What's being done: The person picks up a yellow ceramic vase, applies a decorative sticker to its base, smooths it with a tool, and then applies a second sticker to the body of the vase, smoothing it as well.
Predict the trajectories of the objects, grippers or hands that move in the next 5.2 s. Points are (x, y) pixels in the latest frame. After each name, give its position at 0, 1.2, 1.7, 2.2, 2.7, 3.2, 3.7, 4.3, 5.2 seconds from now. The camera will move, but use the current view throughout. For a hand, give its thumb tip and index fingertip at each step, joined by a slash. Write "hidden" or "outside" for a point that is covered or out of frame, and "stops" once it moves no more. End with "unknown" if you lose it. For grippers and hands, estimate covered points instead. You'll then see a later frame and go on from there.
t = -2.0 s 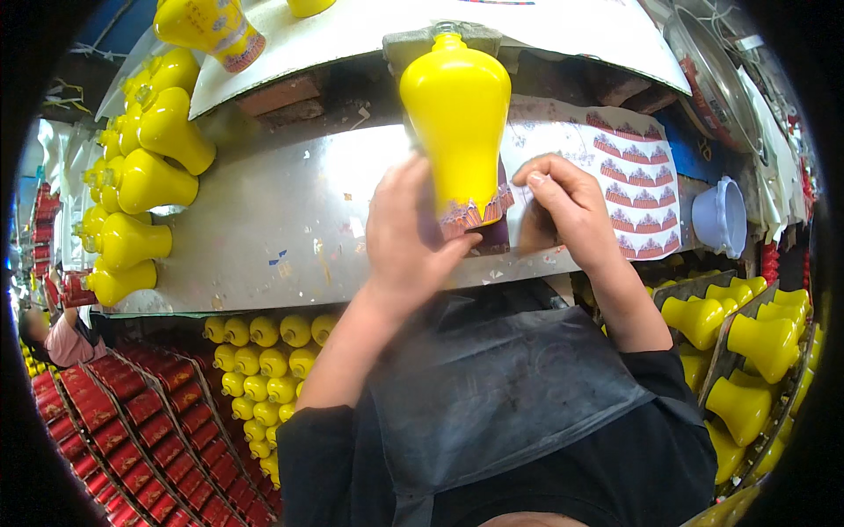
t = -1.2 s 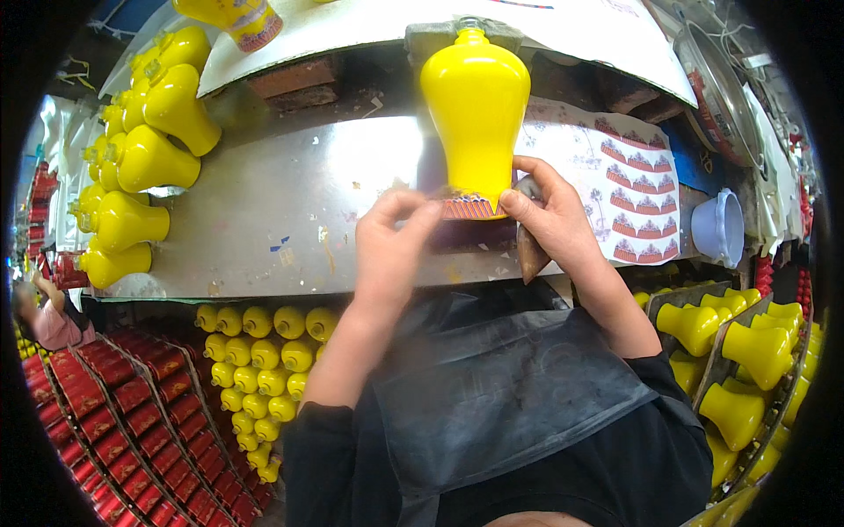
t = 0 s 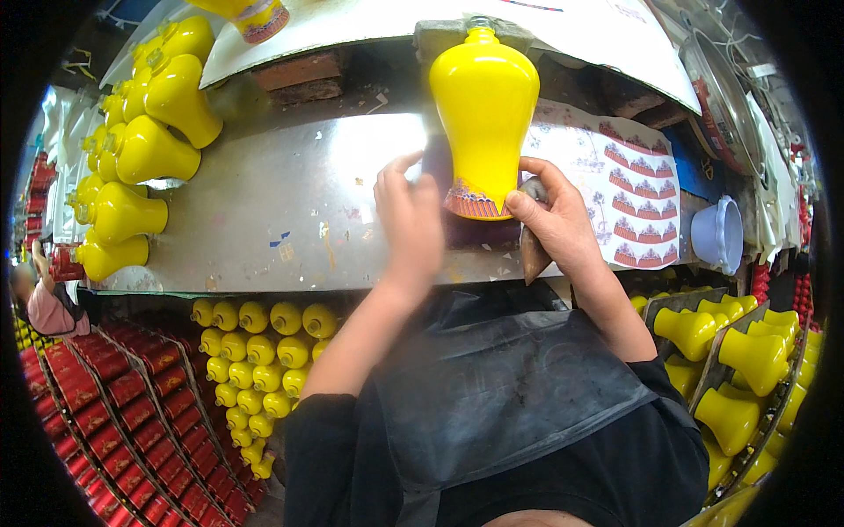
red patterned border sticker: (472, 203) (477, 199) (474, 201) (470, 204) (466, 201) (471, 203) (496, 204) (482, 196) (488, 196)
brown scraper tool: (533, 245) (527, 243) (525, 246) (498, 186) (517, 192) (509, 170) (535, 160) (545, 241) (548, 233)
left hand: (434, 181)/(423, 156) (469, 239)/(441, 184) (477, 240)/(447, 182) (476, 238)/(449, 178) (472, 226)/(445, 172) (462, 216)/(452, 176) (487, 219)/(473, 154) (479, 205)/(463, 131) (497, 197)/(433, 127)
right hand: (505, 196)/(510, 166) (504, 190)/(507, 162) (501, 191)/(498, 162) (512, 186)/(503, 157) (530, 195)/(533, 161) (518, 200)/(494, 169) (545, 163)/(535, 140) (511, 196)/(508, 159) (524, 184)/(518, 149)

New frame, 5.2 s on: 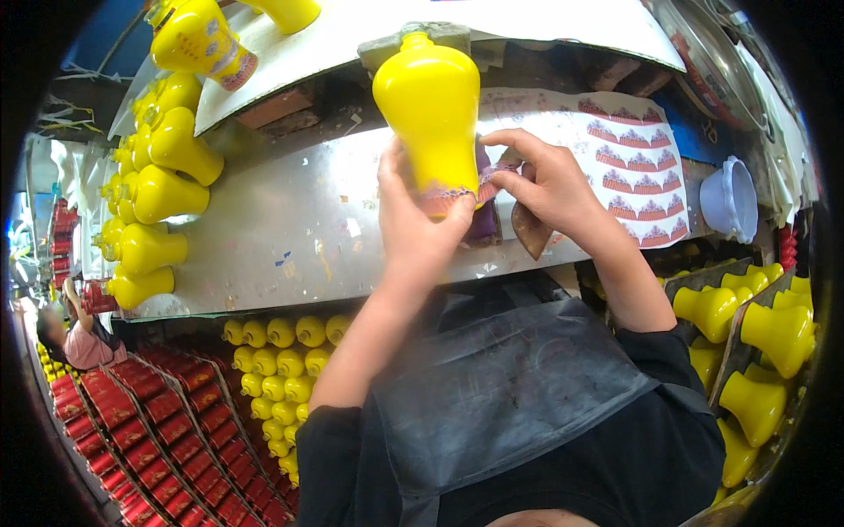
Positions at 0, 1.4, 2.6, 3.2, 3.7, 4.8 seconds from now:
red patterned border sticker: (462, 196) (447, 205) (468, 195) (465, 195) (462, 193) (447, 196)
brown scraper tool: (530, 224) (498, 246) (507, 232) (515, 249) (513, 246) (506, 221)
left hand: (468, 196)/(398, 139) (443, 188)/(399, 142) (454, 202)/(403, 146) stops
right hand: (498, 179)/(488, 144) (463, 187)/(472, 146) (509, 224)/(481, 187) (472, 186)/(463, 162) (477, 182)/(465, 159) (481, 192)/(486, 171)

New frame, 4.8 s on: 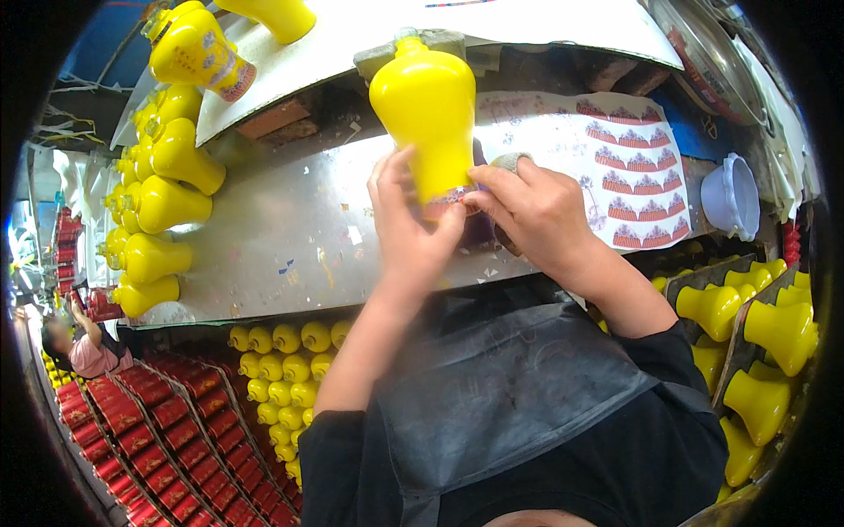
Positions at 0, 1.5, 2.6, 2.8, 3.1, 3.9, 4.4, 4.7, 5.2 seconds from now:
brown scraper tool: (505, 227) (519, 231) (511, 248) stops
left hand: (453, 209)/(407, 152) (474, 218)/(421, 147) (439, 201)/(404, 151) (434, 200)/(405, 154) (443, 200)/(403, 154) (438, 201)/(405, 154) (443, 201)/(403, 153) (443, 203)/(403, 154) (438, 192)/(403, 150)
right hand: (480, 198)/(484, 177) (469, 176)/(477, 140) (471, 188)/(464, 157) (469, 188)/(467, 154) (461, 196)/(469, 156) (470, 186)/(466, 148) stops

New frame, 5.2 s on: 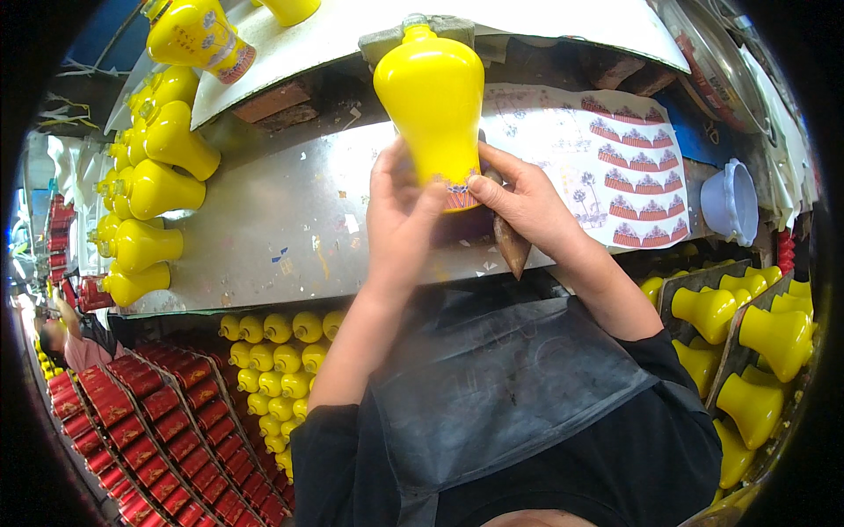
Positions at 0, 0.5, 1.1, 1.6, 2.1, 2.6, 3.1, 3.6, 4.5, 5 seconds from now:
red patterned border sticker: (456, 196) (457, 196) (455, 193) (451, 191) (454, 194) (431, 198) (444, 198) (443, 200) (437, 193) (447, 191)
brown scraper tool: (510, 241) (511, 242) (512, 244) (509, 243) (518, 212) (457, 187) (475, 177) (470, 176) (483, 206) (504, 204)
left hand: (441, 182)/(405, 138) (445, 182)/(405, 135) (444, 196)/(402, 142) (451, 200)/(400, 141) (447, 205)/(396, 143) (455, 201)/(401, 143) (458, 203)/(411, 139) (459, 206)/(408, 137) (457, 198)/(412, 125) (453, 203)/(411, 128)

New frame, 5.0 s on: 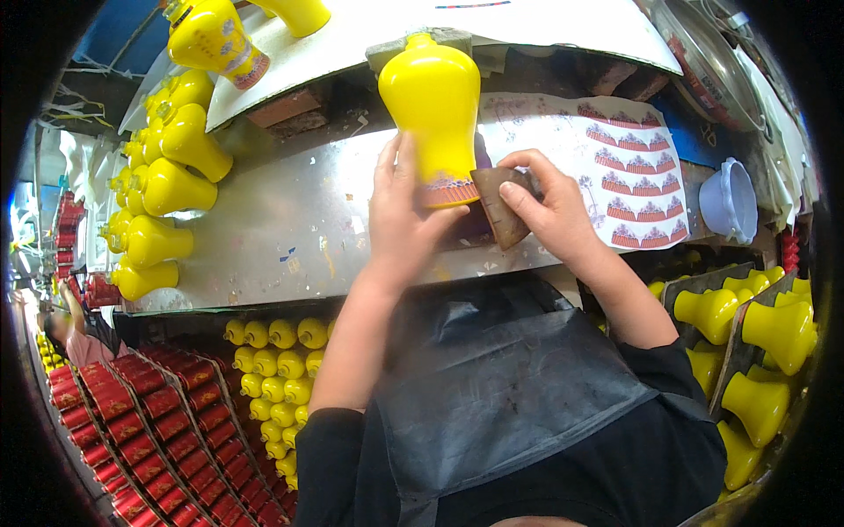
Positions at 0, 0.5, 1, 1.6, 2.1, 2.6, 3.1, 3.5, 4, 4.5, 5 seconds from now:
yellow ceramic vase: (431, 116) (431, 114) (432, 118) (431, 118) (429, 116) (430, 117) (431, 118) (431, 118) (431, 117) (423, 115) (414, 112)
red patterned border sticker: (448, 192) (449, 195) (447, 197) (454, 192) (446, 195) (447, 197) (447, 196) (442, 198) (441, 199) (419, 198) (401, 189)
brown scraper tool: (502, 204) (463, 162) (508, 211) (475, 226) (494, 211) (462, 187) (487, 185) (488, 214) (469, 189) (457, 177) (446, 162)
left hand: (454, 205)/(414, 132) (460, 201)/(400, 132) (453, 200)/(427, 136) (449, 197)/(421, 130) (448, 195)/(414, 127) (470, 205)/(410, 126) (458, 196)/(422, 131) (455, 197)/(419, 127) (462, 196)/(407, 122) (446, 196)/(391, 129) (390, 179)/(395, 143)
right hand: (504, 189)/(502, 165) (480, 173)/(468, 150) (512, 189)/(507, 173) (491, 213)/(486, 191) (495, 195)/(491, 176) (477, 194)/(459, 176) (496, 188)/(485, 164) (497, 199)/(492, 177) (481, 182)/(474, 159) (482, 167)/(466, 139) (455, 158)/(443, 121)

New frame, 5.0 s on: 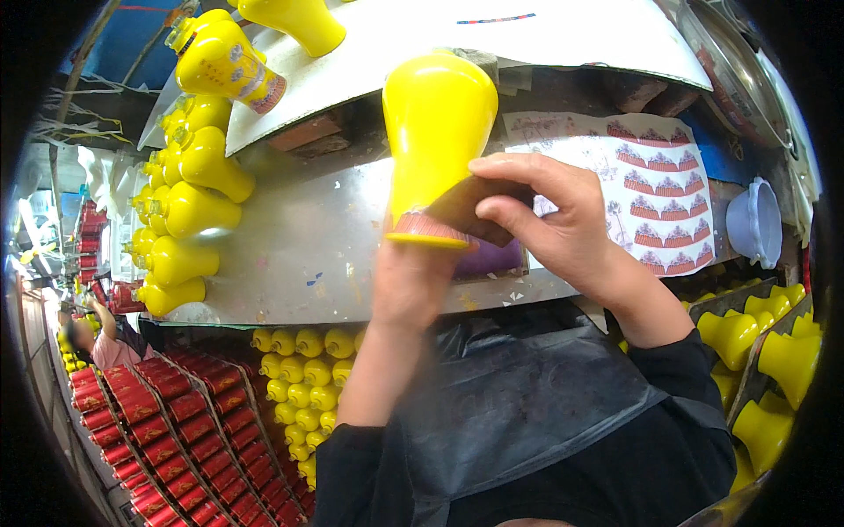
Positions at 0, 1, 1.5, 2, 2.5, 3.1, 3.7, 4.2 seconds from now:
yellow ceramic vase: (438, 145) (444, 143) (463, 153) (464, 154) (454, 138) (456, 146) (458, 166) (461, 166)
red patterned border sticker: (426, 227) (452, 219) (480, 234) (473, 236) (475, 229) (478, 221) (476, 244) (477, 249)
brown scraper tool: (472, 208) (471, 249) (521, 201) (502, 226) (492, 177) (501, 222) (624, 66) (630, 71)
left hand: (415, 220)/(419, 175) (463, 217)/(428, 154) (480, 234)/(432, 177) (480, 237)/(434, 177) (474, 234)/(430, 174) (472, 228)/(413, 166) (453, 189)/(410, 137) (455, 195)/(422, 139)
right hand: (481, 203)/(469, 164) (497, 251)/(491, 239) (533, 211)/(529, 188) (512, 254)/(488, 242) (478, 227)/(463, 196) (508, 229)/(501, 204) (604, 17)/(606, 8) (622, 26)/(615, 24)

